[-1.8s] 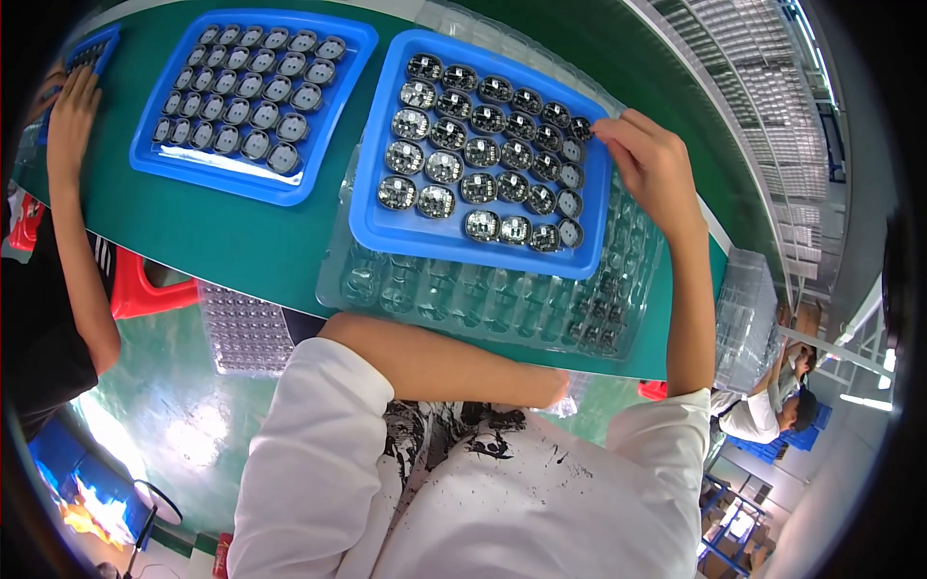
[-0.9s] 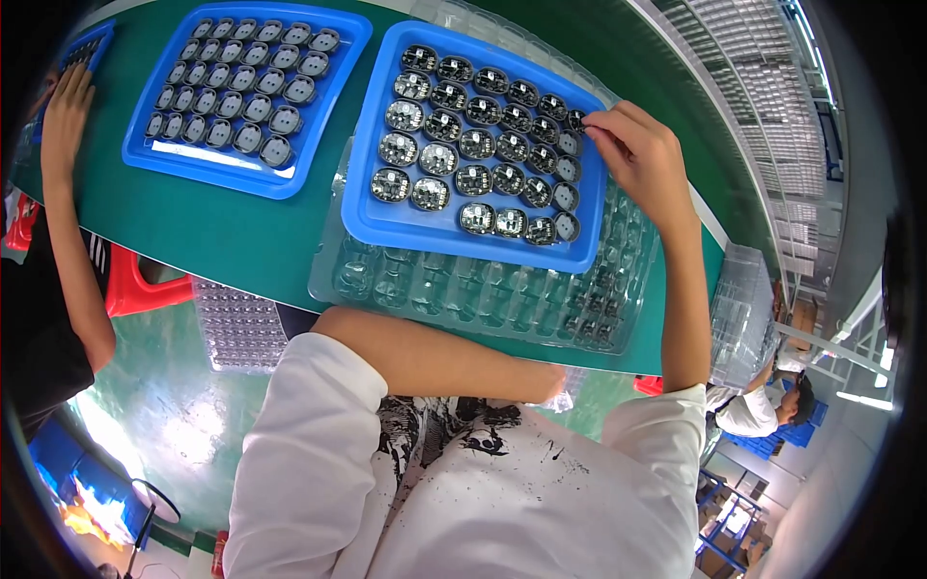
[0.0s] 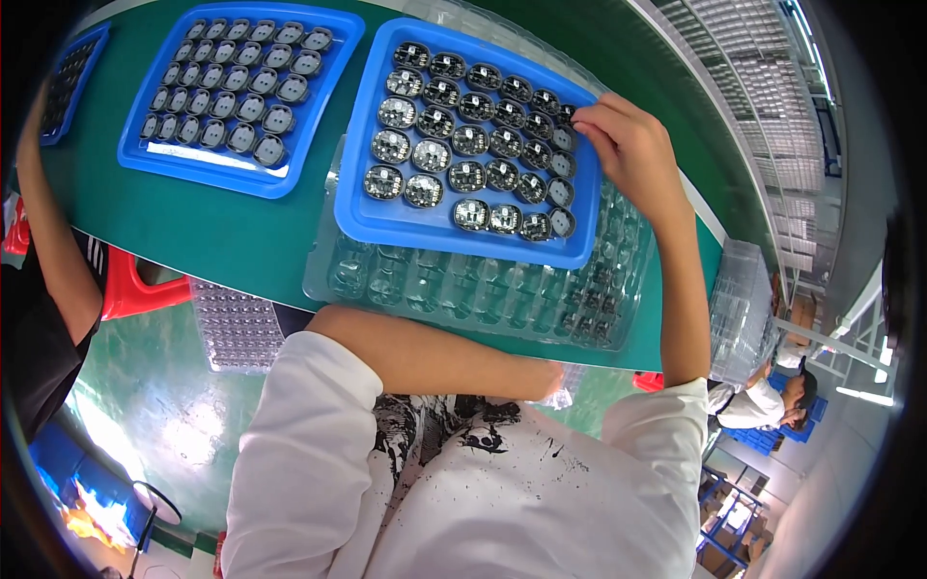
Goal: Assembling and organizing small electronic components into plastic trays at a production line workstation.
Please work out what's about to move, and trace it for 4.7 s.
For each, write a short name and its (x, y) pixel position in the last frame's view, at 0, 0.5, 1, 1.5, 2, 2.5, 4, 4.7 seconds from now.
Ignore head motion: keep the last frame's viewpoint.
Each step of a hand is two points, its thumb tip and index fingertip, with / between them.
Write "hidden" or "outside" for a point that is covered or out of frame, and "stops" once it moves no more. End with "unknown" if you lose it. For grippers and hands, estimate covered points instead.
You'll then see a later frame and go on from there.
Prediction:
small black circuit board: hidden (651, 255) (648, 258) (570, 140) (571, 136) stops
small black circuit board: hidden hidden hidden hidden hidden (606, 326) (606, 326) (639, 251)
left hand: (525, 385)/(531, 381) (528, 383)/(526, 382) (520, 383)/(517, 382) (534, 388)/(533, 384) (557, 394)/(555, 386) (541, 388)/(541, 380) (532, 385)/(529, 379) (561, 386)/(557, 381)
right hand: (583, 125)/(583, 117) (653, 254)/(658, 246) (655, 274)/(655, 266) (585, 148)/(586, 141) (581, 141)/(582, 137) (576, 144)/(578, 138) (613, 354)/(615, 329) (640, 268)/(641, 263)

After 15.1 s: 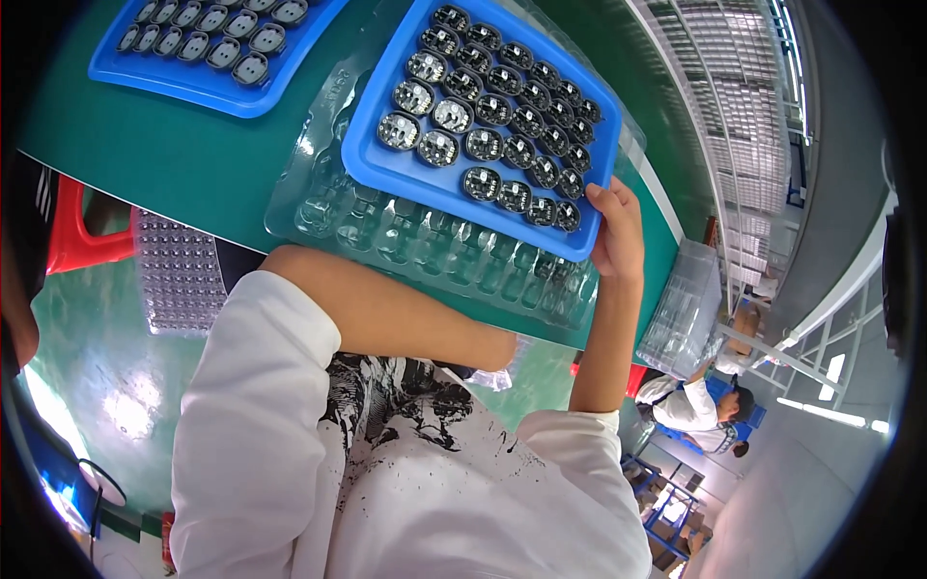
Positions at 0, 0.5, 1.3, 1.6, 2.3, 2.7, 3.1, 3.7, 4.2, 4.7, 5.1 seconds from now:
blue tray of round components: (490, 127) (568, 179) (615, 291) (620, 301) (614, 293) (639, 304) stops
handful of small black circuit boards: (553, 268) (553, 268) (553, 268) (553, 268) (553, 268) (553, 268) (550, 256) (505, 294) (504, 342) (493, 334) (465, 328)
right hand: (587, 185)/(570, 176) (627, 258)/(614, 235) (588, 344)/(583, 337) (582, 343)/(574, 333) (558, 336)/(536, 339) (552, 291)/(557, 276) (544, 274)/(549, 267) (561, 304)/(574, 285) (573, 249)/(574, 242) (593, 297)/(597, 282) (519, 299)/(540, 259)

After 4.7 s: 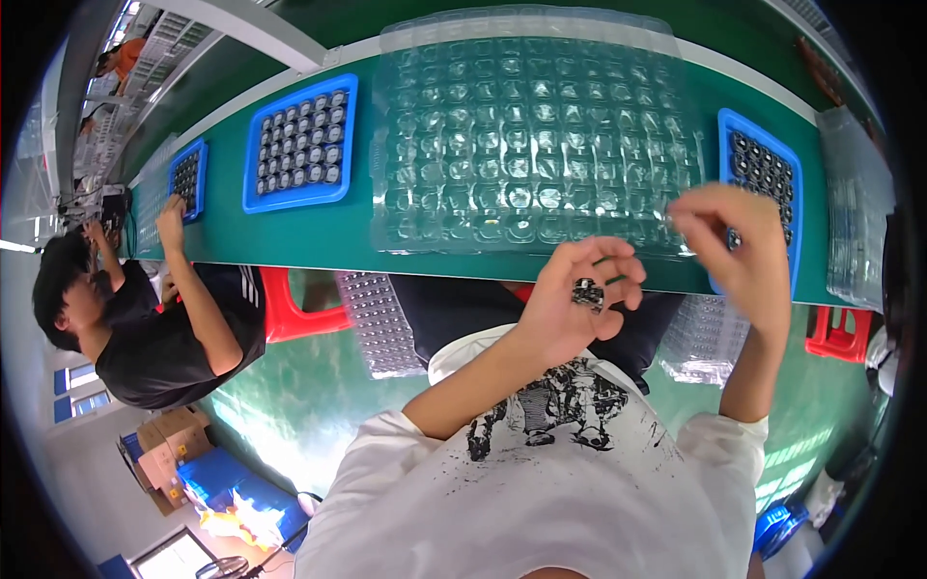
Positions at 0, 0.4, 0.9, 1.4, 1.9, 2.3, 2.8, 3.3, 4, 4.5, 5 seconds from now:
clear plastic blister tray: (533, 138) (533, 138) (539, 131) (583, 80) (871, 161) (853, 191) (863, 199) (865, 206) stops
handful of small black circuit boards: (587, 294) (548, 291) (525, 320) hidden hidden hidden hidden hidden hidden hidden hidden
left hand: (594, 238)/(621, 256) (555, 247)/(568, 276) (533, 279)/(540, 302) (289, 167)/(299, 171) (273, 165)/(276, 162) (271, 166)/(274, 163) (265, 170)/(269, 167) (265, 167)/(270, 164) stops
right hand: (682, 221)/(678, 202) (628, 256)/(622, 207) (595, 237)/(591, 196) (645, 201)/(653, 160) (872, 297)/(888, 268) (864, 263)/(877, 238) (818, 184)/(842, 165) (847, 199)/(861, 186) (874, 192)/(879, 186) (852, 173)/(859, 171) (837, 178)/(860, 171)

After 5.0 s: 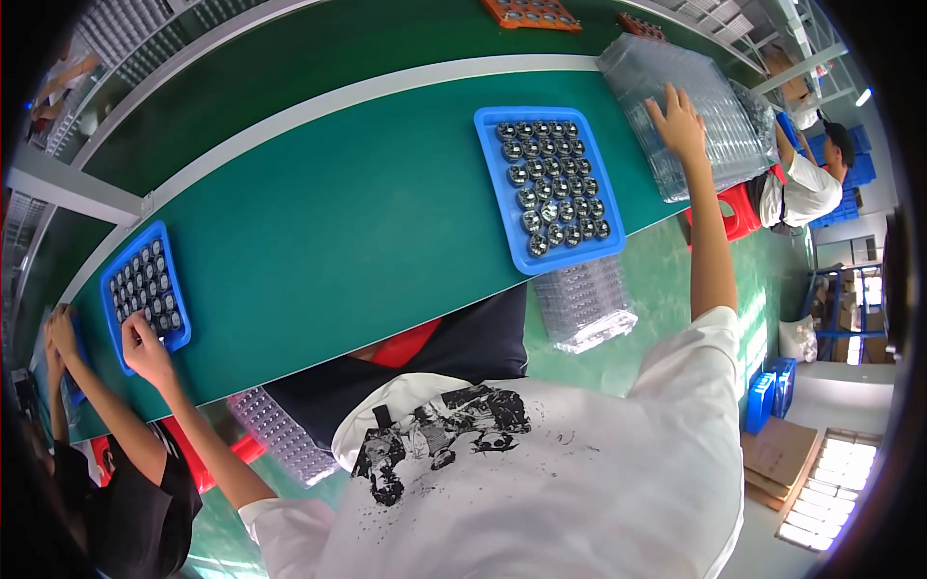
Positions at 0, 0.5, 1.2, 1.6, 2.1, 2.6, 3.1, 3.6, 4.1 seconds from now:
blue tray of round components: (550, 187) (550, 187) (550, 187) (550, 188) (525, 189) (491, 227) (493, 221) (490, 220) (479, 223)
handful of small black circuit boards: hidden (156, 326) hidden hidden (226, 294) stops
left hand: (135, 314)/(139, 310) (122, 323)/(134, 306) (167, 284)/(169, 282) (224, 278)/(219, 262) (357, 243)/(358, 213) (447, 263)/(455, 223) (452, 279)/(451, 264) (453, 272)/(448, 265) (443, 273)/(439, 255)
right hand: (649, 102)/(671, 83) (670, 111)/(687, 89) (665, 108)/(682, 85) (625, 181)/(621, 171) (583, 157)/(577, 144) (510, 156)/(494, 145) (576, 249)/(583, 229) (576, 262)/(583, 241) (485, 221)/(482, 206)

